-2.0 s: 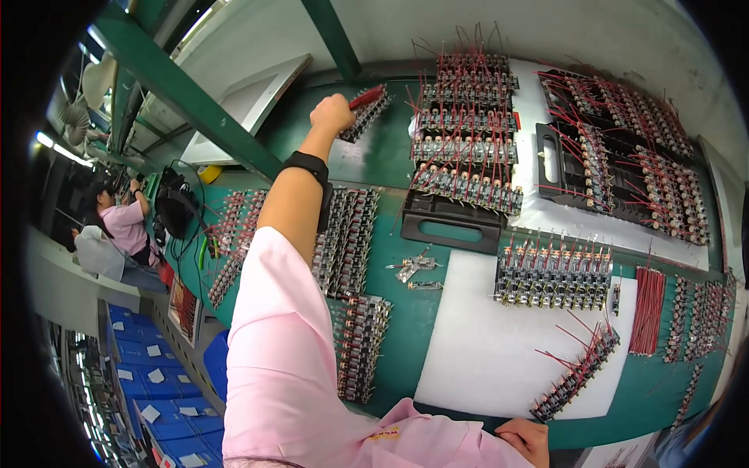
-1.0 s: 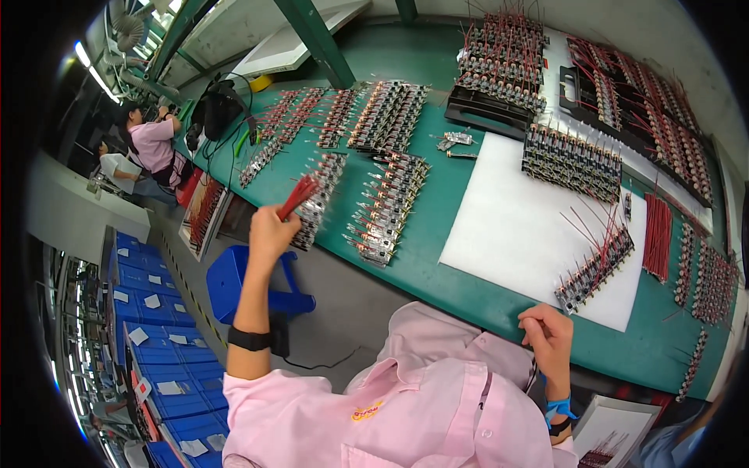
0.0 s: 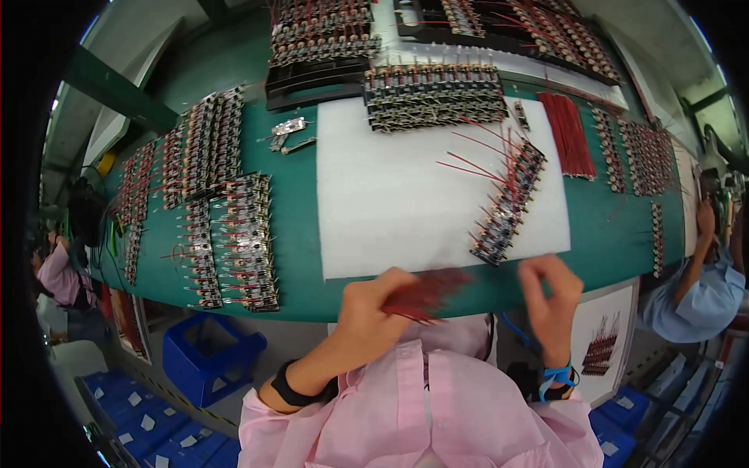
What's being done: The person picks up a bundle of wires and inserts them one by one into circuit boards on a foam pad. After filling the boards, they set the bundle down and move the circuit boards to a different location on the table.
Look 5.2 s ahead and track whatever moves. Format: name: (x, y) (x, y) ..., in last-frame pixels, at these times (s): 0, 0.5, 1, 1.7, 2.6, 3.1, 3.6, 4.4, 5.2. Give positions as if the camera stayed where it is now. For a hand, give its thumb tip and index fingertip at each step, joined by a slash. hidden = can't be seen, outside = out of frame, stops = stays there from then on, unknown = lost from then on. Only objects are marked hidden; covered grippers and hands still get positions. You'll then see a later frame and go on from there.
bundle of red wires: (419, 296) (490, 272) (487, 271) (468, 270) (481, 292) (408, 256) (323, 254) (500, 283) (495, 301)
circuit board strip with many red wires: (509, 201) (509, 201) (509, 201) (506, 200) (493, 202) stops
single red wire: hidden hidden hidden hidden hidden hidden hidden (547, 248) (564, 246)
left hand: (426, 297)/(410, 292) (455, 264)/(466, 246) (451, 266)/(469, 249) (440, 262)/(448, 246) (457, 274)/(459, 265) (431, 267)/(465, 290) (330, 237)/(372, 231) (487, 278)/(491, 265) (473, 299)/(488, 278)
right hand: (522, 273)/(522, 273) (502, 280)/(517, 269) (498, 278)/(509, 269) (487, 279)/(497, 271) (499, 277)/(505, 271) (462, 320)/(467, 314) (511, 301)/(509, 302) (514, 267)/(510, 263) (505, 275)/(503, 274)

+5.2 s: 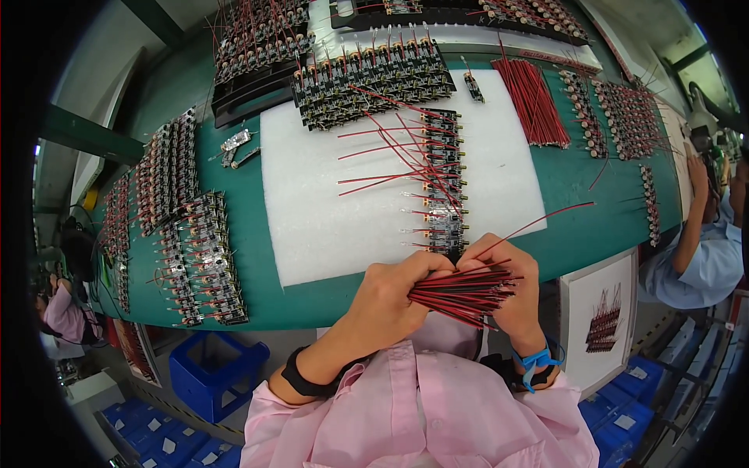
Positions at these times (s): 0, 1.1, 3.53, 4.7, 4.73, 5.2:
bundle of red wires: (459, 292) (440, 300) hidden (306, 294) (304, 293) (297, 280)
single red wire: (532, 222) (526, 232) (519, 203) (533, 211) (531, 210) (524, 209)
left hand: (435, 292)/(446, 268) (440, 304)/(442, 288) unknown
right hand: (467, 263)/(465, 262) (463, 297)/(462, 287) (484, 237)/(498, 244) (483, 245)/(495, 251) stops

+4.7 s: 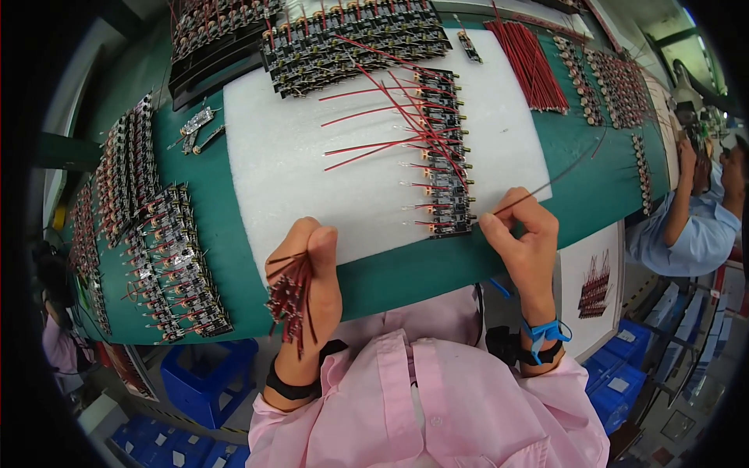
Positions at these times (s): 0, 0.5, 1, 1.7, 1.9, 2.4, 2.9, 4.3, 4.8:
bundle of red wires: (291, 292) (281, 279) (283, 281) (300, 285) (319, 281) (345, 271) (319, 276) (230, 352) (249, 352)
single red wire: (554, 180) (543, 180) (537, 181) (535, 190) (530, 193) (527, 199) (483, 204) (438, 261) (438, 261)
left hand: (325, 226)/(322, 260) (320, 219)/(320, 257) (320, 221)/(318, 257) (325, 221)/(327, 252) (330, 226)/(328, 251) (355, 249)/(335, 244) (335, 234)/(323, 249) (262, 301)/(291, 302) (286, 304)/(306, 309)
right hand: (486, 218)/(500, 224) (482, 217)/(495, 221) (483, 217)/(497, 222) (482, 222)/(494, 226) (482, 221)/(495, 227) (485, 219)/(500, 224) (480, 227)/(486, 227) (574, 249)/(561, 253) (515, 267)/(531, 261)

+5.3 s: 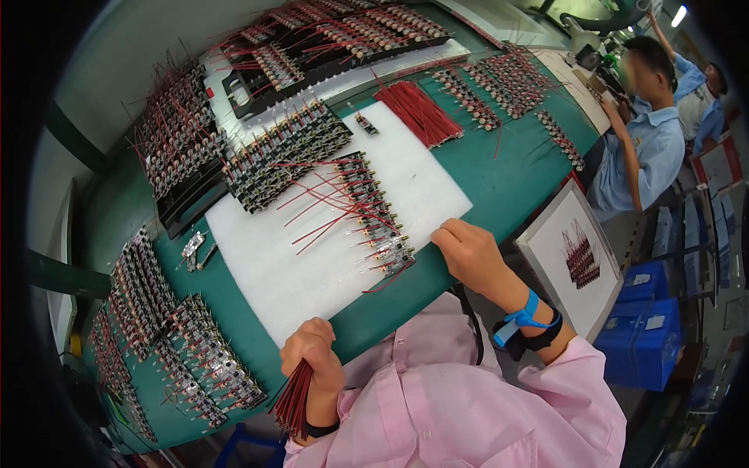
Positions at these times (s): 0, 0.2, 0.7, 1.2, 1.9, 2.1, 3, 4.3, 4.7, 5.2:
bundle of red wires: (294, 395) (297, 396) (450, 355) (296, 386) (305, 403) (305, 403) (309, 395) (383, 345) (424, 312) (373, 373)
circuit board strip with many red wires: (374, 214) (374, 214) (374, 214) (374, 214) (374, 214) (374, 214) (397, 204) (575, 129) (567, 128) (567, 129)
single red wire: (385, 284) (385, 284) (385, 284) (385, 284) (385, 284) (385, 284) (410, 280) hidden hidden hidden
left hand: (308, 348)/(321, 356) (311, 342)/(322, 352) (425, 325)/(411, 334) (315, 339)/(323, 354) (325, 355)/(330, 368) (324, 357)/(330, 367) (327, 351)/(329, 364) (399, 296)/(383, 321) (426, 292)/(410, 309) (361, 352)/(351, 371)
right hand: (441, 241)/(442, 239) (445, 238)/(446, 236) (440, 296)/(442, 292) (409, 164)/(413, 162) (430, 275)/(419, 282) (414, 270)/(399, 277) (438, 257)/(438, 266) (594, 155)/(592, 158) (587, 154)/(590, 159) (602, 164)/(601, 163)

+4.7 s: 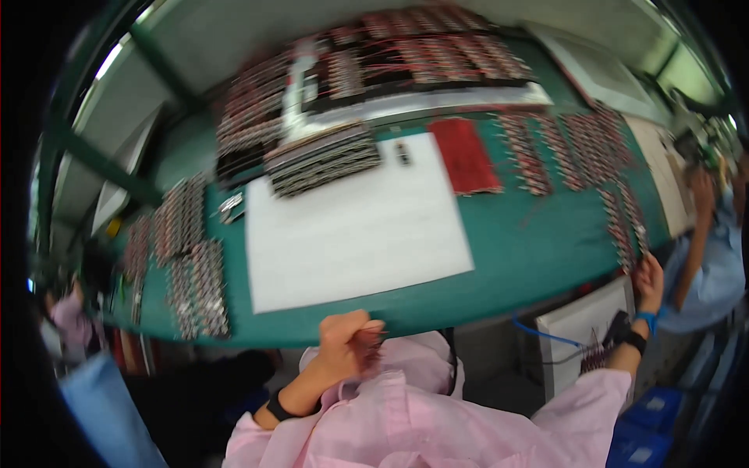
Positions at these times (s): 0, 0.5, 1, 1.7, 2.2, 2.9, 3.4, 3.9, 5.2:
bundle of red wires: (370, 346) (297, 369) (130, 321) (127, 311) (130, 338) (114, 313) (111, 294) (277, 289) (178, 378)
circuit board strip with a few red wires: (137, 301) (137, 301) (137, 301) (144, 303) (143, 319) (130, 293) (143, 270) (315, 266) (351, 254)
left hand: (378, 331)/(361, 337) (296, 348)/(284, 358) (136, 329)/(141, 335) (136, 322)/(136, 324) (139, 343)/(142, 345) (125, 318)/(127, 320) (128, 303)/(132, 304) (281, 297)/(279, 301) (183, 349)/(212, 364)
right hand: (648, 251)/(649, 258) (659, 268)/(659, 266) (542, 276)/(539, 290) (333, 339)/(352, 349) (324, 346)/(343, 354) (316, 358)/(335, 367) (348, 361)/(357, 367) (400, 347)/(410, 353) (237, 267)/(244, 266)

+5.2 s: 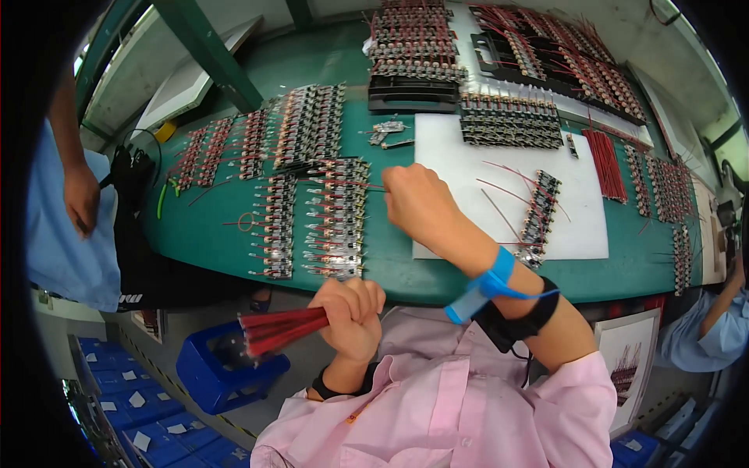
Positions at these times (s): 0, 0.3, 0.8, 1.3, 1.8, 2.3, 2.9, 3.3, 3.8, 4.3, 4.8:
bundle of red wires: (287, 329) (287, 331) (429, 275) (444, 244) (488, 264) (497, 249) (497, 242) (487, 243) (491, 304) (476, 264) (412, 225)
single red wire: (360, 186) (357, 183) (387, 245) hidden hidden hidden hidden hidden hidden hidden hidden
single red wire: hidden hidden hidden hidden hidden hidden (548, 240) (567, 224) (516, 244) (497, 244) (448, 236)
left hand: (318, 286)/(350, 311) (316, 303)/(340, 323) (442, 267)/(472, 263) (448, 237)/(454, 243) (458, 261)/(473, 243) (461, 240)/(481, 223) (461, 232)/(484, 217) (460, 229)/(482, 214) (495, 257)/(495, 249) (513, 262)/(518, 283) (441, 219)/(455, 217)
right hand: (398, 198)/(406, 198) (384, 186)/(391, 188) (460, 301)/(462, 296) (564, 237)/(567, 233) (557, 251)/(558, 245) (540, 257)/(545, 248) (553, 267)/(556, 269) (567, 278)/(569, 281) (544, 299)/(543, 300) (512, 306)/(508, 313) (509, 326)/(510, 328)

